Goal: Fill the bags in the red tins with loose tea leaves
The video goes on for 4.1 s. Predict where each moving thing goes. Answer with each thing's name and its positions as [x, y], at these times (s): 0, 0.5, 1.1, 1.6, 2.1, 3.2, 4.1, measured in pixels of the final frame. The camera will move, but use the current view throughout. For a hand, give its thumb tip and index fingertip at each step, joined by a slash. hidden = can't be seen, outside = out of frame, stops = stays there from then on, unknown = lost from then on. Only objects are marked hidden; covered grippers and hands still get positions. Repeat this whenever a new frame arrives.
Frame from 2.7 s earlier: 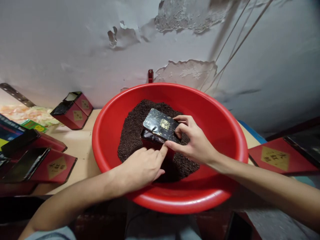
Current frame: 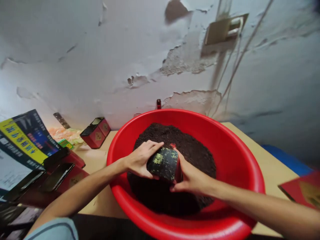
red tea tin: [167, 170] [184, 135] [189, 137] [235, 153] hidden outside outside
black tin lid with gold emblem: [163, 163] [151, 147] [151, 152] [192, 145] hidden outside hidden
left hand: [157, 179]/[166, 143] [152, 175]/[129, 121] [122, 138]/[150, 86] [185, 142]/[187, 68] unknown
right hand: [171, 188]/[171, 146] [179, 157]/[177, 144] [180, 156]/[176, 142] [207, 173]/[227, 128] unknown

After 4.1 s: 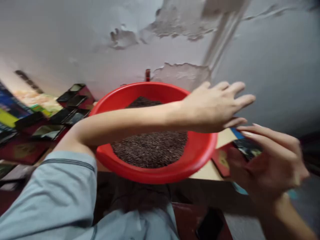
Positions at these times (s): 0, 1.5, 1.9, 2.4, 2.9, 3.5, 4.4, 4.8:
second red tea tin: hidden [122, 88] [146, 87] [142, 85] [128, 92] [148, 116] [153, 111] [150, 113]
black tin lid with shiny underside: hidden [148, 89] [167, 90] [165, 89] [170, 99] [170, 110] [169, 117] [169, 117]
clear plastic bag: hidden hidden hidden hidden [160, 91] [162, 96] [176, 84] [173, 83]
left hand: [241, 121]/[249, 102] [110, 64]/[109, 54] [157, 74]/[156, 64] [146, 87]/[157, 75] [129, 99]/[129, 80] [144, 126]/[143, 103] [161, 104]/[158, 98] [151, 109]/[152, 99]
right hand: [228, 149]/[252, 136] [140, 108]/[135, 89] [158, 93]/[161, 83] [158, 97]/[158, 92] [174, 101]/[174, 100] [165, 106]/[166, 99] [189, 82]/[184, 73] [189, 79]/[181, 70]

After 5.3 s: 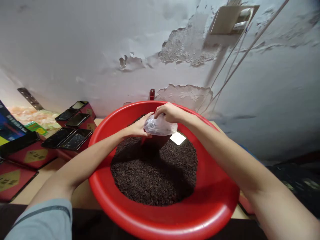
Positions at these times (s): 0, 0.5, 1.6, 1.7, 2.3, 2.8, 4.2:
clear plastic bag: [161, 125] [162, 134] [166, 116] [166, 115] [164, 119] [166, 126] [161, 123]
left hand: [153, 138]/[155, 112] [151, 140]/[156, 125] [159, 103]/[155, 105] [160, 100]/[157, 102] [161, 118]/[162, 117] [159, 127]/[164, 127] [149, 129]/[153, 123]
right hand: [165, 116]/[154, 120] [159, 135]/[157, 134] [178, 112]/[175, 111] [177, 112]/[176, 110] [171, 121]/[167, 119] [166, 125]/[169, 128] [173, 133]/[163, 121]

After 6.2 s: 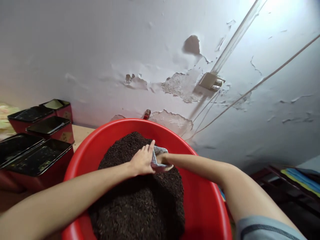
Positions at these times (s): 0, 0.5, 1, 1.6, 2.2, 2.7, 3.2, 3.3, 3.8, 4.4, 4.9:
second red tea tin: [154, 167] [155, 171] [145, 154] [126, 154] [128, 153] [129, 153] [130, 153] [130, 152] [131, 151] stops
clear plastic bag: [160, 160] [162, 163] [155, 148] [132, 151] [131, 150] [132, 148] [133, 146] stops
handful of loose tea leaves: hidden hidden hidden hidden hidden [157, 139] [140, 125] [139, 125] hidden hidden hidden
left hand: [155, 173]/[155, 144] [156, 176]/[156, 151] [152, 160]/[150, 140] [127, 156]/[131, 141] [125, 155]/[128, 140] unknown

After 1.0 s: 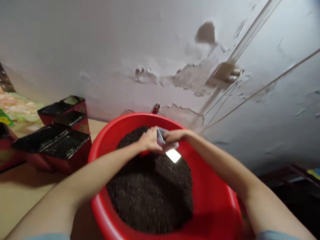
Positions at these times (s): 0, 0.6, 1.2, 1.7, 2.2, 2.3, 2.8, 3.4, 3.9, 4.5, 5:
second red tea tin: [156, 145] [135, 144] [136, 143] [137, 143] stops
clear plastic bag: [165, 139] [143, 142] [142, 141] [143, 139] stops
handful of loose tea leaves: hidden hidden hidden [166, 131] [150, 118] [150, 117] hidden hidden hidden hidden hidden
left hand: [162, 151]/[160, 132] [139, 147]/[141, 133] [137, 145]/[138, 132] unknown
right hand: [159, 135]/[158, 135] [147, 149]/[146, 141] [145, 153]/[145, 148] [163, 125]/[162, 125] [145, 120]/[144, 114] [145, 120]/[144, 114] [150, 125]/[150, 125] [145, 161]/[145, 156] [146, 162]/[148, 162] [148, 158]/[148, 161] [155, 145]/[158, 153]

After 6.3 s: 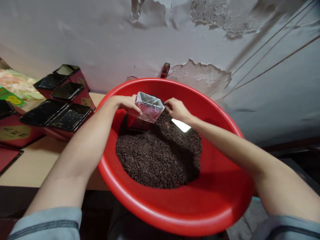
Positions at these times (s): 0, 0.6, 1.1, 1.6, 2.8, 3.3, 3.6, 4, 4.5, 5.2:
handful of loose tea leaves: hidden hidden hidden hidden hidden hidden hidden [167, 98] [153, 88] hidden
right hand: [164, 106]/[162, 106] [158, 123]/[159, 124] [155, 130]/[159, 135] [157, 79]/[162, 89] [159, 114]/[160, 115] [153, 124]/[157, 127] [155, 131]/[158, 136] [160, 91]/[164, 100] [141, 72]/[148, 84] [156, 125]/[156, 122]

